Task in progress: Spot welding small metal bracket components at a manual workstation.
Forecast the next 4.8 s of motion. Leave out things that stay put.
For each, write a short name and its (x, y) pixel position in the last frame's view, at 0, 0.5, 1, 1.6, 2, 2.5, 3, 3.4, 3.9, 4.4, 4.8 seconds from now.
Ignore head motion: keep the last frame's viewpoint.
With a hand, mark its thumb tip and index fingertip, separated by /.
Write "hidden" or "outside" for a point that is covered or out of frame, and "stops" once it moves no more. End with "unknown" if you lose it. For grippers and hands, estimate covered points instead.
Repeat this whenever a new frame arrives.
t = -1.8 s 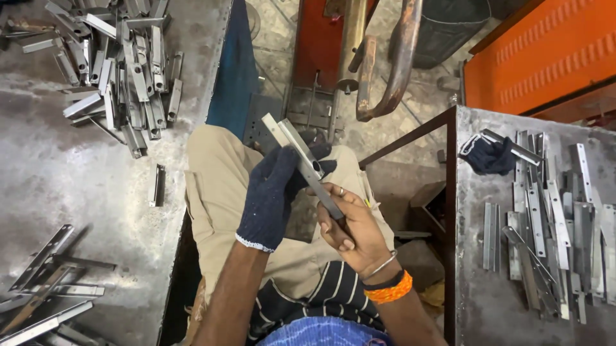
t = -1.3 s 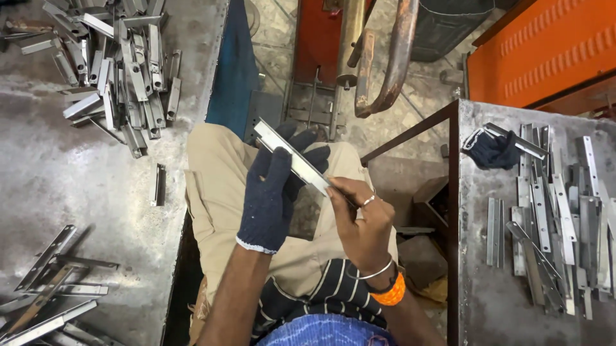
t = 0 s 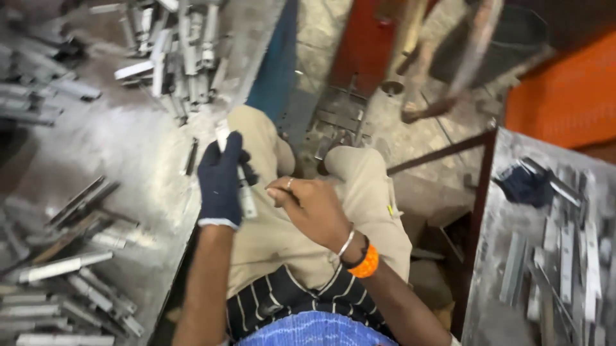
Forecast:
welded metal bracket: (237, 173) (115, 217) stops
short metal channel: hidden hidden (196, 125) (251, 118) (400, 168) (403, 182) (391, 184) (351, 164) (354, 163) (365, 165) (366, 166)
long metal angle strip with holes: (511, 267) (511, 267) (511, 267) (511, 267) (511, 267) (529, 247) (477, 210) (356, 158) (357, 161) (367, 163) (368, 163)
left hand: (234, 138)/(240, 141) (167, 183)/(150, 173) (199, 131)/(189, 132) (267, 124)/(252, 101) (396, 181)/(388, 134) (400, 172)/(408, 170) (386, 175)/(396, 173) (342, 162)/(351, 161) (353, 168)/(364, 155) (363, 175)/(366, 160) (370, 175)/(380, 159)
right hand: (272, 192)/(270, 189) (261, 205)/(257, 199) (277, 196)/(274, 191) (313, 169)/(308, 161) (413, 182)/(402, 181) (531, 265)/(535, 260) (472, 222)/(479, 222) (373, 192)/(378, 172) (364, 197)/(368, 180) (374, 199)/(382, 184) (376, 199)/(382, 187)

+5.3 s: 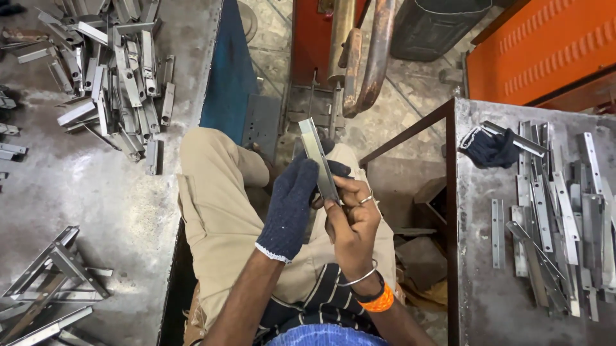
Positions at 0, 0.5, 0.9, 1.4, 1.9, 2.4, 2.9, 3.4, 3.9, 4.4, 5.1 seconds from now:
short metal channel: (313, 161) (363, 142) (385, 132) (385, 107) hidden hidden hidden hidden hidden hidden (330, 133)
long metal angle strip with holes: (319, 161) (358, 148) (371, 140) (367, 131) (369, 85) (371, 117) (380, 129) (380, 129) (369, 125) (371, 127) (323, 164)
left hand: (313, 165)/(331, 168) (353, 158)/(347, 117) (365, 140)/(357, 119) (362, 123)/(339, 91) (369, 140)/(354, 100) (373, 174)/(359, 129) (378, 181)/(369, 138) (378, 172)/(368, 135) (369, 176)/(361, 137) (371, 180)/(359, 140) (301, 146)/(315, 129)
right hand: (329, 201)/(333, 181) (359, 189)/(366, 183) (372, 170)/(378, 165) (366, 178)/(379, 142) (364, 135)/(378, 107) (371, 175)/(378, 146) (377, 182)/(385, 153) (375, 172)/(385, 147) (371, 173)/(382, 153) (368, 176)/(393, 157) (353, 188)/(333, 191)

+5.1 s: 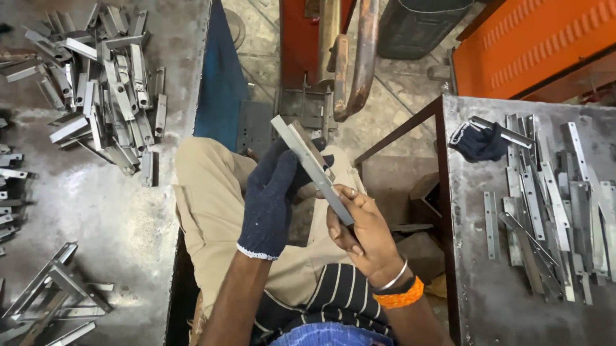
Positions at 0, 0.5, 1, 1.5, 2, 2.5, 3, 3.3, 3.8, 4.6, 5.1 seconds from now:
short metal channel: (309, 146) (256, 185) (68, 267) (97, 250) stops
long metal angle strip with holes: (311, 170) (257, 189) (63, 270) (95, 257) stops
short metal channel: (149, 168) (149, 168) (149, 168) (144, 165) (138, 161) (328, 179) (367, 186) (365, 189) (293, 173) (305, 198) (302, 178)
long metal angle strip with holes: (491, 225) (491, 225) (491, 225) (491, 225) (491, 225) (491, 225) (491, 225) (493, 209) (323, 207) (342, 194) (309, 182)
left hand: (287, 155)/(299, 138) (249, 163)/(259, 157) (123, 227)/(89, 227) (146, 157)/(138, 162) (148, 165)/(145, 175) (338, 192)/(327, 173) (374, 195)/(377, 189) (367, 183)/(372, 175) (283, 165)/(291, 164) (301, 190)/(312, 184) (308, 182)/(319, 172)
right hand: (341, 193)/(322, 198) (287, 200)/(293, 201) (267, 215)/(280, 214) (281, 209)/(287, 209) (292, 206)/(295, 207) (333, 178)/(333, 171) (446, 194)/(447, 195) (495, 225)/(507, 226) (355, 227)/(351, 214) (351, 195)/(349, 183) (323, 208)/(319, 193)

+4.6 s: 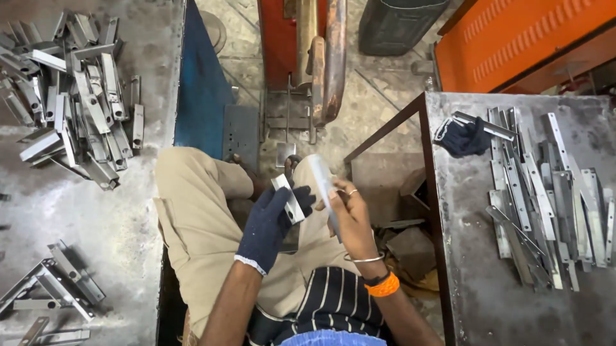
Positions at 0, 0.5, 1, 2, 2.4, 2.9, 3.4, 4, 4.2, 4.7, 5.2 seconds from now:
short metal channel: (288, 198) (284, 178) (289, 174) (286, 174) (288, 175) (314, 173) (327, 150) (332, 142) (327, 135) hidden hidden
long metal angle strip with holes: (325, 192) (291, 181) (296, 176) (294, 176) (295, 176) (319, 175) (332, 150) (337, 143) (333, 139) (328, 100) (334, 107)
left hand: (283, 190)/(294, 184) (288, 181)/(300, 171) (289, 182)/(298, 160) (285, 181)/(301, 170) (288, 183)/(301, 172) (317, 184)/(330, 162) (325, 148)/(343, 142) (330, 133)/(348, 133) (327, 125)/(341, 124) (328, 141)/(314, 98) (339, 162)/(319, 118)
right hand: (335, 193)/(332, 181) (304, 207)/(300, 193) (307, 209)/(307, 185) (308, 215)/(307, 187) (307, 214)/(306, 188) (328, 216)/(334, 192) (340, 186)/(344, 163) (342, 178)/(346, 154) (334, 182)/(343, 135) (328, 149)/(338, 111) (334, 161)/(343, 123)

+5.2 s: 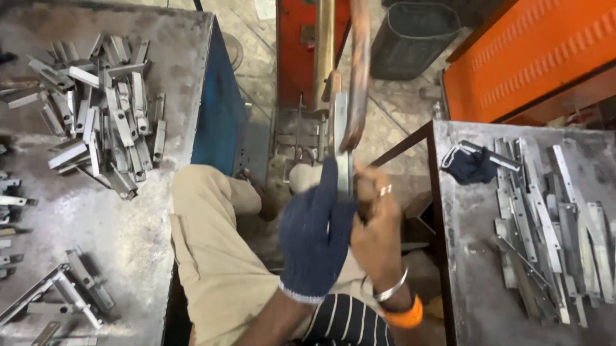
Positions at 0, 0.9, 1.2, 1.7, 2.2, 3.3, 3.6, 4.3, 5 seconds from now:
long metal angle strip with holes: (343, 144) (146, 247) (96, 277) (94, 289) stops
short metal channel: hidden hidden hidden hidden (122, 100) (207, 167) (301, 196) (352, 216) (352, 212)
long metal angle strip with holes: hidden hidden hidden hidden hidden hidden hidden (531, 252) (477, 207)
left hand: (349, 208)/(330, 165) (145, 243)/(137, 240) (77, 284)/(47, 289) (152, 153)/(126, 137) (134, 104)/(132, 110) (189, 178)/(190, 180) (288, 208)/(283, 209) (351, 212)/(357, 203) (359, 211)/(362, 201)
right hand: (343, 203)/(353, 167) (231, 257)/(237, 253) (228, 258)/(231, 252) (225, 243)/(227, 235) (251, 235)/(251, 231) (261, 212)/(259, 209) (312, 192)/(309, 201) (514, 248)/(525, 246) (519, 197)/(532, 197)

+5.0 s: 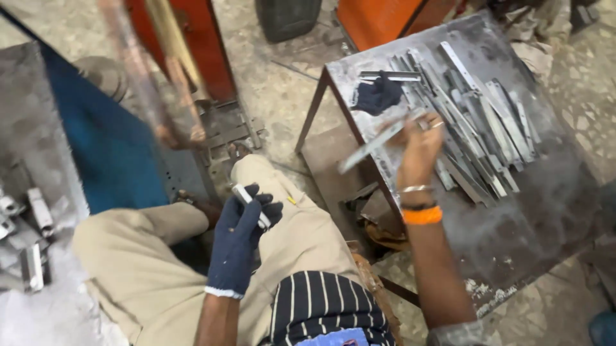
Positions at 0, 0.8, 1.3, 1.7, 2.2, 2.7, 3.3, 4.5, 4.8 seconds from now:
short metal channel: (251, 207) (178, 237) (161, 253) (162, 248) (167, 246) (167, 243) (172, 243) (198, 193) (190, 188)
long metal angle strip with holes: (375, 144) (195, 223) (167, 249) (168, 244) (173, 243) (173, 241) (178, 240) (206, 194) (201, 191)
left hand: (257, 204)/(259, 190) (163, 242)/(175, 231) (156, 257)/(174, 233) (162, 261)/(177, 233) (171, 264)/(191, 237) (167, 255)/(189, 227) (170, 251)/(191, 224) (195, 202)/(197, 178) (190, 191)/(196, 180)
right hand: (406, 119)/(417, 114) (228, 245)/(220, 227) (202, 272)/(200, 256) (205, 268)/(202, 254) (209, 266)/(207, 254) (209, 272)/(206, 253) (209, 269)/(209, 255) (230, 228)/(231, 218) (225, 241)/(216, 203)

